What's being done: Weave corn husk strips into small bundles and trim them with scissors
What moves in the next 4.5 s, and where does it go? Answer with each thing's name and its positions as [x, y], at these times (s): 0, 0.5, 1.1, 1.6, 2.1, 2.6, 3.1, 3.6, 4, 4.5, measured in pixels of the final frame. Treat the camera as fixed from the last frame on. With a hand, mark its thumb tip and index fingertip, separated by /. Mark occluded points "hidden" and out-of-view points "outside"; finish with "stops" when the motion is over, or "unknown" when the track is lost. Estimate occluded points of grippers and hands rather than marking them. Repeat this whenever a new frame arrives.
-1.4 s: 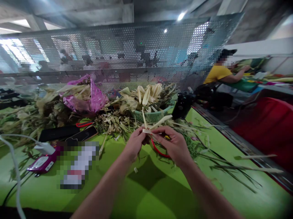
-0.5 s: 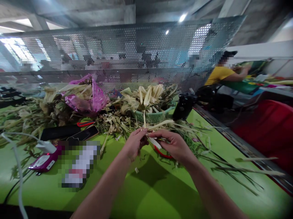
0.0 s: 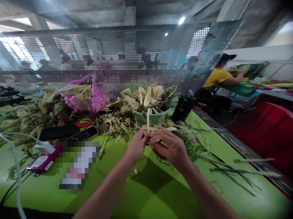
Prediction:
left hand: [153, 132]/[154, 136] [157, 135]/[157, 141] [150, 131]/[150, 134] [151, 135]/[149, 137] [154, 139]/[155, 139] [155, 134]/[151, 142] [157, 140]/[157, 139] [153, 142]/[156, 139] [154, 143]/[154, 140] [158, 141]/[155, 142]
right hand: [153, 142]/[151, 142] [157, 135]/[157, 136] [156, 133]/[156, 135] [154, 138]/[152, 135] [156, 136]/[157, 136] [159, 132]/[157, 129] [158, 135]/[157, 132] [155, 138]/[154, 137] [157, 138]/[157, 141] [158, 140]/[156, 142]

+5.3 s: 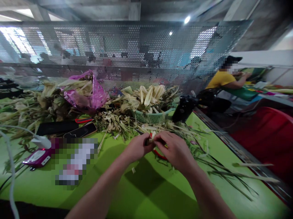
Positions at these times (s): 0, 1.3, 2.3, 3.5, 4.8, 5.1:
small woven bundle of corn husk strips: [152, 137] [150, 136] [145, 130] [152, 132] [150, 128] [151, 129]
left hand: [155, 146]/[152, 145] [154, 144]/[153, 142] [146, 128]/[145, 130] [154, 134]/[154, 139] [152, 133]/[154, 129] [152, 133]/[153, 130]
right hand: [157, 141]/[155, 143] [155, 139]/[155, 142] [156, 135]/[156, 134] [159, 132]/[160, 136] [153, 136]/[155, 139] [152, 138]/[155, 143]

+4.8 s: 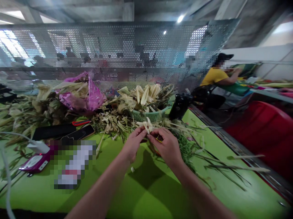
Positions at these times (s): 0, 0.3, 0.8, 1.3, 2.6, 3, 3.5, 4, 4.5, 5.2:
small woven bundle of corn husk strips: [147, 127] [147, 128] [144, 128] [147, 130] [151, 133] [151, 133] [153, 134] [146, 132] [149, 134] [148, 139]
left hand: [149, 131]/[150, 128] [149, 131]/[150, 129] [142, 127]/[143, 128] [145, 130]/[147, 131] [154, 138]/[157, 137] [152, 134]/[155, 135] [153, 134]/[155, 141] [145, 128]/[146, 132] [148, 129]/[149, 137] [153, 143]/[154, 150]
right hand: [150, 135]/[152, 137] [149, 137]/[152, 141] [152, 135]/[153, 135] [155, 131]/[153, 131] [162, 126]/[159, 125] [155, 131]/[156, 134] [159, 128]/[159, 130] [150, 135]/[152, 139] [154, 131]/[152, 133] [150, 138]/[150, 137]

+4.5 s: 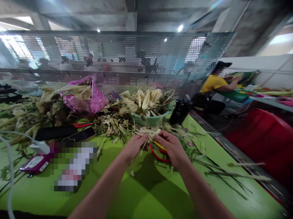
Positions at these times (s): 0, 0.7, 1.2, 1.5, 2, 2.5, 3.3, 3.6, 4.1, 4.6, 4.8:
small woven bundle of corn husk strips: [150, 138] [149, 143] [156, 151] [153, 138] [153, 142] [145, 134] [144, 132] [146, 132] [148, 135] [148, 137] [151, 137]
left hand: [149, 133]/[150, 141] [154, 148]/[154, 154] [162, 158]/[166, 166] [157, 141]/[162, 149] [154, 139]/[155, 146] [145, 132]/[148, 131] [146, 133]/[146, 130] [146, 133]/[148, 131] [149, 134]/[148, 137] [150, 135]/[149, 138] [153, 137]/[153, 142]
right hand: [155, 136]/[153, 137] [151, 142]/[151, 141] [154, 140]/[155, 143] [158, 134]/[156, 130] [159, 135]/[161, 135] [151, 141]/[154, 143] [148, 145]/[149, 149] [153, 138]/[153, 137] [152, 139]/[151, 141] [152, 138]/[150, 139] [155, 137]/[154, 136]

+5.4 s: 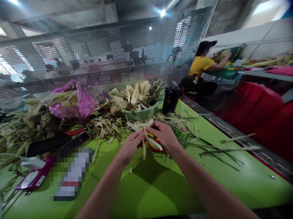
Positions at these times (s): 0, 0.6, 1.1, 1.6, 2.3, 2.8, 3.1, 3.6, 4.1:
small woven bundle of corn husk strips: [145, 134] [141, 133] [141, 130] [135, 128] [139, 130] [143, 132] [145, 132] [144, 134] [138, 128]
left hand: [146, 133]/[148, 138] [142, 131]/[142, 133] [141, 130]/[143, 132] [136, 128]/[136, 131] [139, 129]/[140, 134] [143, 132]/[145, 134] [145, 134]/[148, 134] [146, 134]/[149, 138] [138, 127]/[142, 127]
right hand: [147, 127]/[147, 129] [143, 131]/[147, 136] [146, 127]/[147, 129] [140, 135]/[143, 138] [144, 130]/[144, 132] [146, 129]/[144, 129] [147, 129]/[147, 129] [146, 129]/[146, 129] [142, 131]/[141, 133]

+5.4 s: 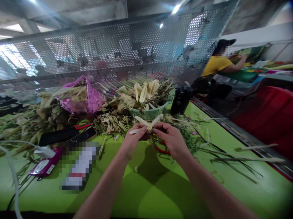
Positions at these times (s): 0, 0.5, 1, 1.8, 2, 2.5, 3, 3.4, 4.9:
small woven bundle of corn husk strips: [149, 127] [148, 127] [149, 130] [150, 132] [149, 129] [147, 128] [144, 127] [138, 126] [142, 129]
left hand: [148, 128]/[148, 129] [148, 131]/[151, 130] [152, 134]/[150, 135] [157, 137]/[153, 139] [150, 131]/[150, 134] [148, 129]/[150, 128] [143, 126]/[143, 128] [138, 125]/[137, 128] [143, 135]/[143, 137]
right hand: [152, 130]/[152, 129] [153, 130]/[152, 132] [153, 129]/[153, 129] [151, 131]/[153, 131] [156, 126]/[155, 128] [153, 127]/[154, 132] [152, 127]/[153, 130] [142, 139]/[146, 142] [146, 140]/[143, 137]

